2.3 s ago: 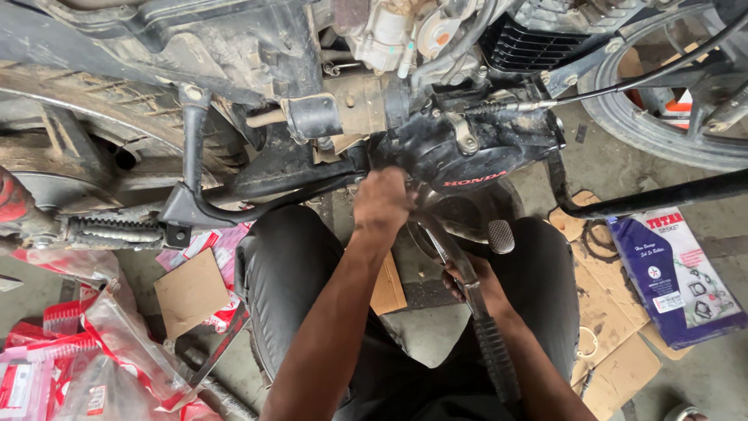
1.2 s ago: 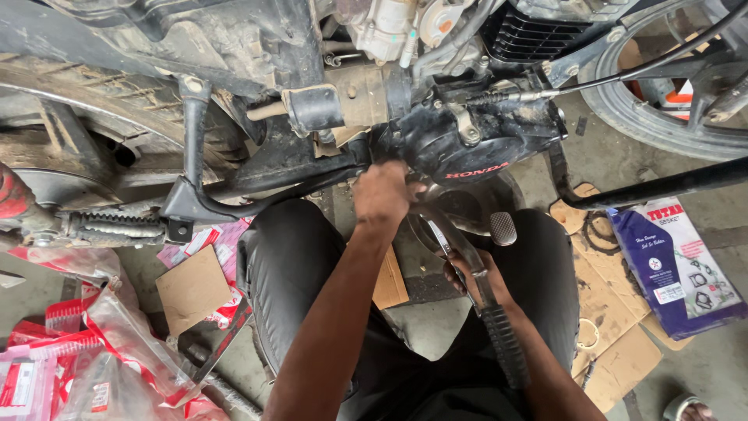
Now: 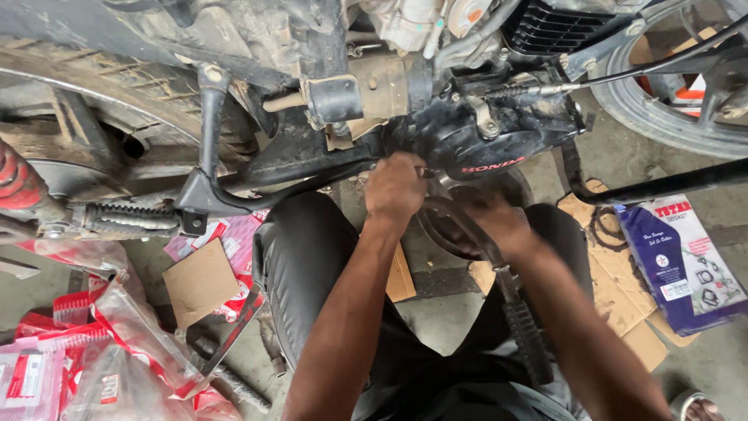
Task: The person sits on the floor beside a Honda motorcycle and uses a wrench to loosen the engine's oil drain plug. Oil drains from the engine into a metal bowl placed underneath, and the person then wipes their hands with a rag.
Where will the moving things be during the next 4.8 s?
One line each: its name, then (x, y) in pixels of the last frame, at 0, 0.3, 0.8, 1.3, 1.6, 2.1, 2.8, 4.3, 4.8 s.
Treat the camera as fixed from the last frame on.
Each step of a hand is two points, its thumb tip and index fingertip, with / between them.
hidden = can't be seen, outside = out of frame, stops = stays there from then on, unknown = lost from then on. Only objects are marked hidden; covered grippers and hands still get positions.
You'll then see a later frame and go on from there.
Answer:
long silver wrench: (471, 223) (481, 230) (484, 213) (435, 245) (481, 202) (449, 246) (432, 245) (457, 232) (478, 211)
left hand: (418, 176)/(422, 164) (429, 169)/(417, 162) (427, 167)/(418, 163) (431, 161)/(420, 162) (423, 167)/(418, 165) (427, 161)/(418, 163) (428, 164)/(416, 161) (430, 165)/(420, 161) (418, 167)/(415, 162)
right hand: (454, 202)/(450, 204) (468, 212)/(461, 212) (468, 192)/(461, 194) (449, 208)/(433, 214) (472, 196)/(465, 193) (445, 221)/(437, 222) (441, 217)/(432, 231) (474, 270)/(463, 256) (513, 240)/(509, 235)

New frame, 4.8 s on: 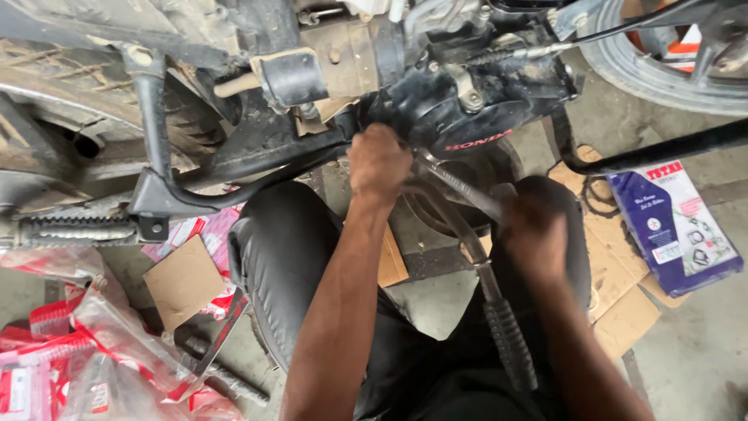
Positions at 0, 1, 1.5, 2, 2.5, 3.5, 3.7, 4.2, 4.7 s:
long silver wrench: (465, 192) (437, 231) (474, 189) (425, 237) (478, 175) (444, 222) (446, 220) (459, 206) (476, 180)
right hand: (503, 221)/(498, 215) (469, 261)/(463, 266) (524, 213)/(511, 226) (438, 285)/(436, 278) (545, 188)/(530, 190) (480, 250)/(479, 259) (482, 273)/(474, 265) (510, 236)/(501, 232) (533, 198)/(527, 210)

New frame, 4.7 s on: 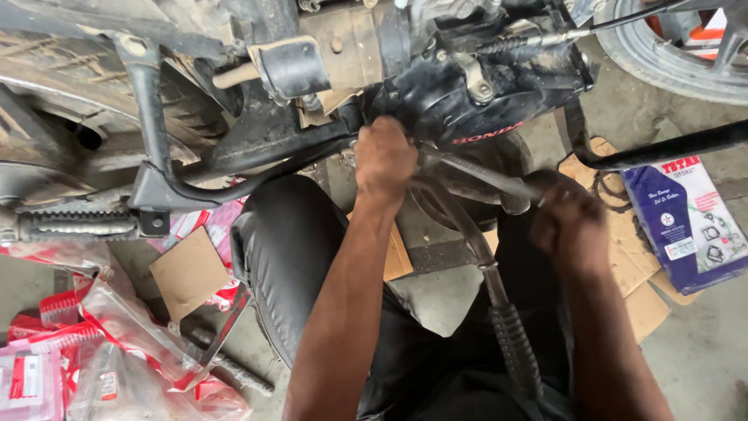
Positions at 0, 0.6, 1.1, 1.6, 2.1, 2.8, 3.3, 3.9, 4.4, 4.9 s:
long silver wrench: (484, 175) (475, 180) (462, 205) (438, 226) (484, 167) (475, 192) (438, 225) (480, 169) (460, 205) (436, 226)
right hand: (543, 195)/(537, 207) (515, 210)/(514, 212) (510, 256)/(499, 256) (457, 266)/(446, 261) (554, 184)/(543, 180) (524, 235)/(512, 229) (450, 275)/(443, 274) (549, 182)/(535, 182) (498, 263)/(482, 247) (455, 276)/(452, 261)

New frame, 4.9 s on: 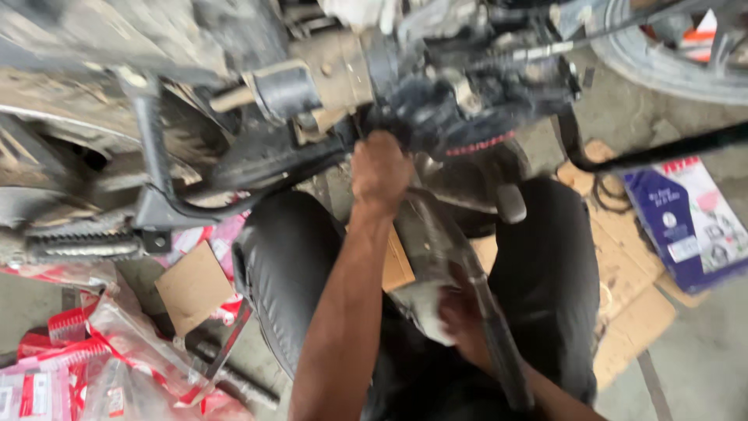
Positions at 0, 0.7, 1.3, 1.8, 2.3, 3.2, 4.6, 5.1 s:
long silver wrench: (432, 236) (465, 203) (479, 181) (451, 227) (448, 229) (421, 238) (471, 188) (455, 213)
right hand: (452, 286)/(449, 271) (518, 227)/(504, 239) (546, 196)/(534, 193) (469, 293)/(456, 268) (467, 268)/(473, 272) (431, 295)/(422, 288) (527, 208)/(517, 210) (499, 257)/(490, 257)

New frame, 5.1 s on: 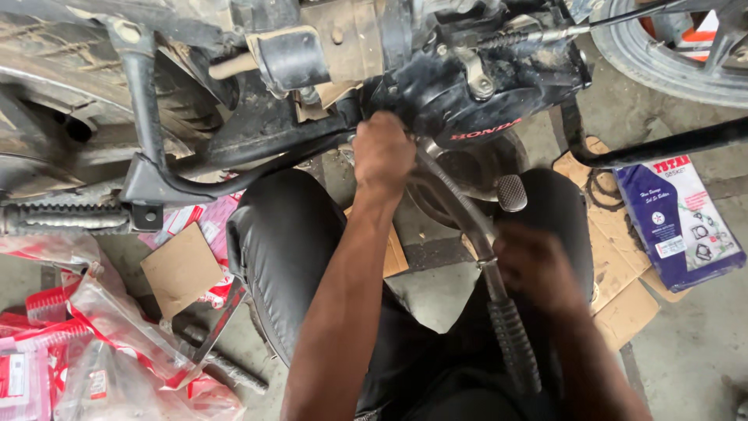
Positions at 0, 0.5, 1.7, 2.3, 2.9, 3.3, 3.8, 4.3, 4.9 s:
long silver wrench: (458, 199) (421, 225) (484, 168) (455, 202) (434, 225) (477, 168) (464, 193) (434, 222) (468, 187)
right hand: (501, 244)/(492, 244) (425, 282)/(418, 272) (554, 186)/(539, 182) (490, 267)/(487, 255) (443, 287)/(439, 262) (544, 195)/(532, 193) (515, 236)/(503, 234) (454, 279)/(447, 266) (514, 217)/(513, 218)

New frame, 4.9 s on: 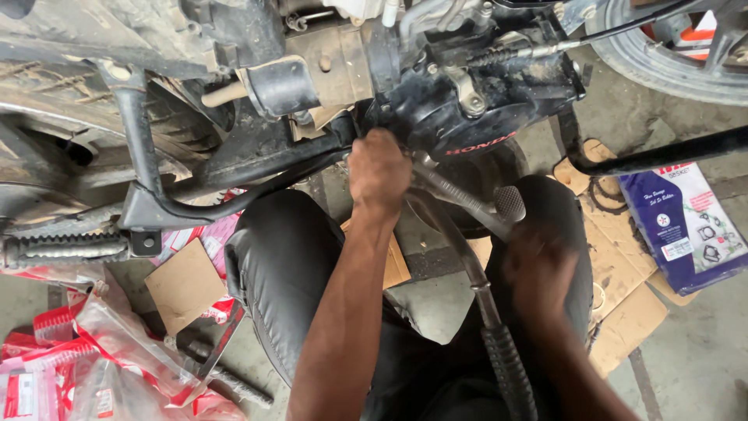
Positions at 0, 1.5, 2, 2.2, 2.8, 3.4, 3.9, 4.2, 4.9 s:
long silver wrench: (464, 202) (467, 190) (464, 204) (474, 178) (473, 193) (449, 218) (434, 240) (473, 184) (470, 193)
right hand: (512, 232)/(511, 234) (523, 214)/(515, 220) (515, 249)/(511, 259) (543, 192)/(528, 193) (520, 238)/(520, 244) (483, 289)/(478, 267) (451, 293)/(448, 290) (531, 217)/(525, 214) (524, 219)/(519, 233)

